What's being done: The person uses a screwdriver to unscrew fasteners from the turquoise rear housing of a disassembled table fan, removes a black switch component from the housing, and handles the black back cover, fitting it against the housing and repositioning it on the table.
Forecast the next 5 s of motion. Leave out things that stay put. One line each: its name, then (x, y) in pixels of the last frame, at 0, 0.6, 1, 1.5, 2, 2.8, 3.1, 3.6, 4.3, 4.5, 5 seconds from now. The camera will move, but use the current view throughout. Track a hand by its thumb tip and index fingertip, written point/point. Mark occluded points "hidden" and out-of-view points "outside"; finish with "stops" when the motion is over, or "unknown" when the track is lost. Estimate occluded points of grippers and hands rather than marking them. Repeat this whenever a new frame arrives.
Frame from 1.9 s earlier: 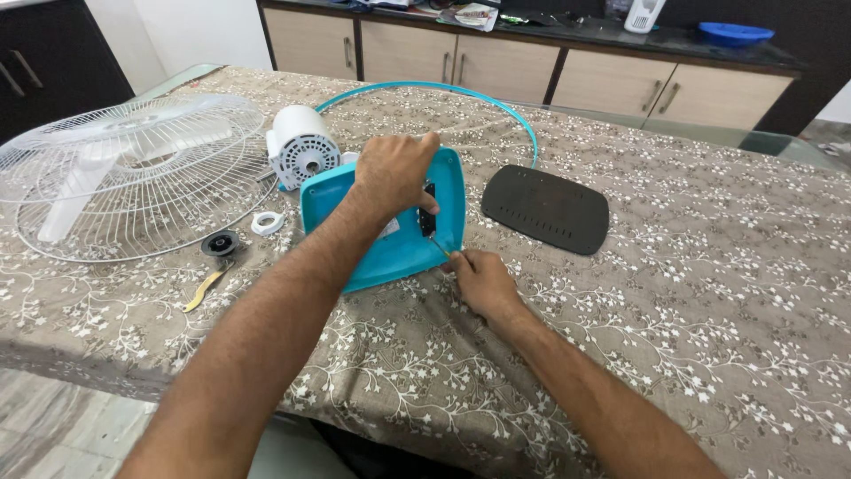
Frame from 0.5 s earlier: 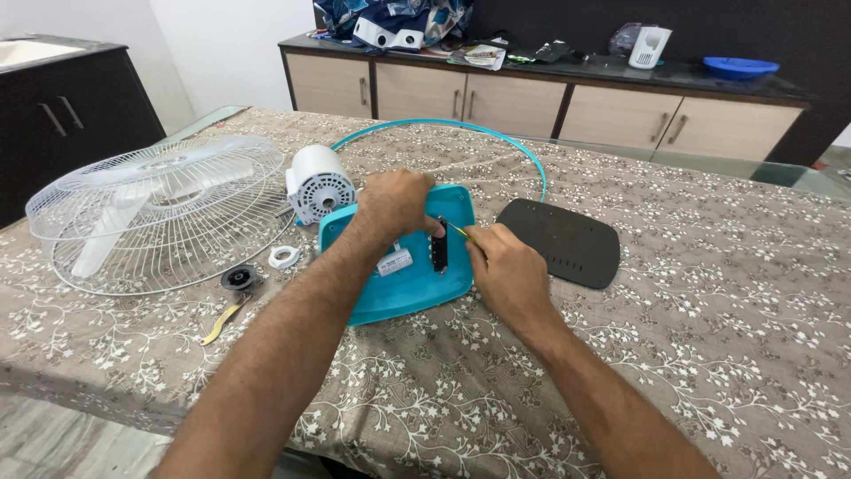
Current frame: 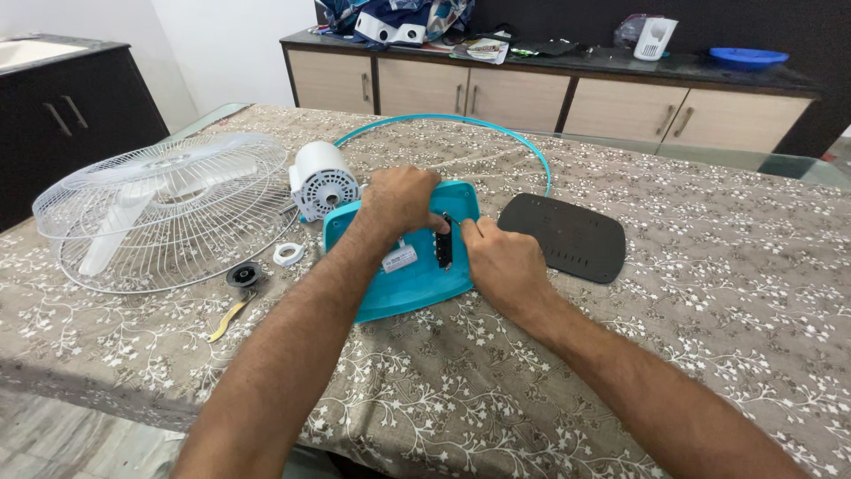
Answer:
turquoise fan housing: (406, 254) (405, 249) (415, 250) (417, 249) (417, 247) (411, 236) (411, 236) (411, 236) (411, 236) (390, 192) (396, 190)
black cover plate: (564, 237) (564, 237) (564, 237) (564, 233) (563, 232) (566, 231) (566, 230) (556, 181) (408, 251) stops
yellow-handled screwdriver: (478, 232) (489, 239) (605, 230) (625, 238) (625, 238) (626, 237) (627, 242) (627, 210) (494, 243) (490, 244) (486, 250)
left hand: (445, 234)/(429, 190) (445, 231)/(428, 186) (437, 216)/(418, 186) (434, 202)/(417, 184) (433, 202)/(416, 183) (555, 254)/(533, 229) (552, 250)/(509, 221) (503, 217)/(474, 185) (352, 276)/(322, 269) (344, 273)/(314, 236) (344, 260)/(313, 217)
right hand: (475, 239)/(475, 234) (484, 245)/(485, 245) (580, 241)/(605, 236) (598, 253)/(626, 257) (597, 248)/(633, 249) (594, 248)/(628, 253) (596, 254)/(627, 262) (605, 220)/(607, 205) (476, 246)/(487, 236) (470, 245)/(485, 227) (470, 247)/(483, 228)

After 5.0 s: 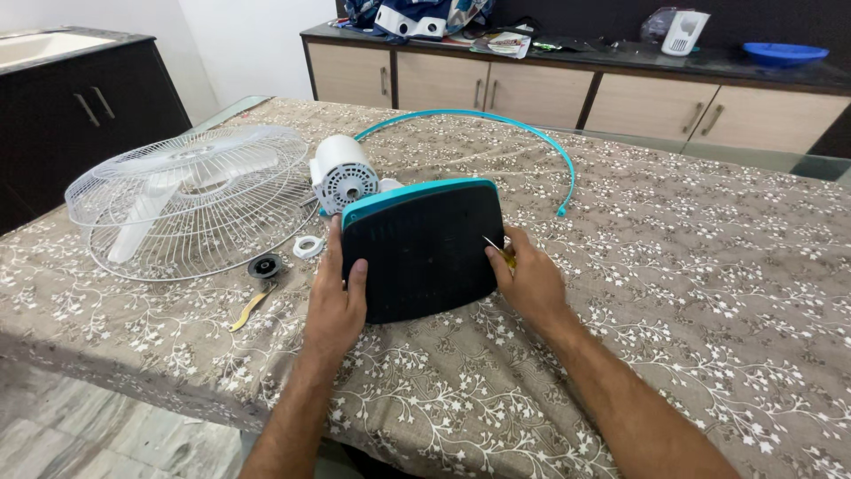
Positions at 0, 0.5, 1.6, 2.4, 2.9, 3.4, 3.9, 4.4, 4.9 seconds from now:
turquoise fan housing: (415, 192) (423, 179) (416, 184) (420, 176) (429, 295) (415, 179) (413, 181) (406, 182) (421, 181)
black cover plate: (423, 253) (434, 238) (430, 239) (429, 233) (425, 225) (427, 235) stops
left hand: (361, 261)/(332, 217) (401, 264)/(352, 201) (401, 265)/(365, 233) (398, 253)/(356, 226) (388, 246)/(359, 225) (358, 236)/(354, 227) (385, 246)/(355, 224) (388, 254)/(354, 231) (388, 254)/(369, 232)
right hand: (489, 251)/(502, 231) (496, 246)/(507, 235) (496, 236)/(498, 248) (496, 249)/(496, 239) (484, 254)/(485, 237) (485, 261)/(486, 250) (486, 253)/(491, 270) (483, 250)/(490, 273) (482, 253)/(488, 238)

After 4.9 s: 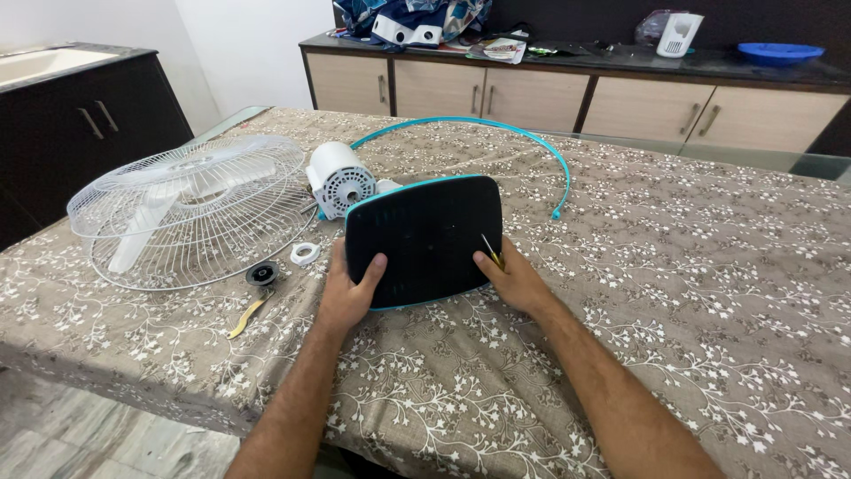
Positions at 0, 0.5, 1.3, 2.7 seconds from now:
turquoise fan housing: (415, 185) (411, 187) (426, 240) (439, 230)
black cover plate: (424, 242) (426, 242) (525, 302) (480, 273)
yellow-handled screwdriver: (495, 255) (505, 253) (573, 233) (541, 259)
left hand: (384, 257)/(365, 236) (392, 261)/(360, 240) (358, 248)/(363, 240) (428, 264)/(410, 246)
right hand: (476, 255)/(483, 240) (482, 254)/(487, 234) (570, 233)/(561, 247) (519, 275)/(519, 268)

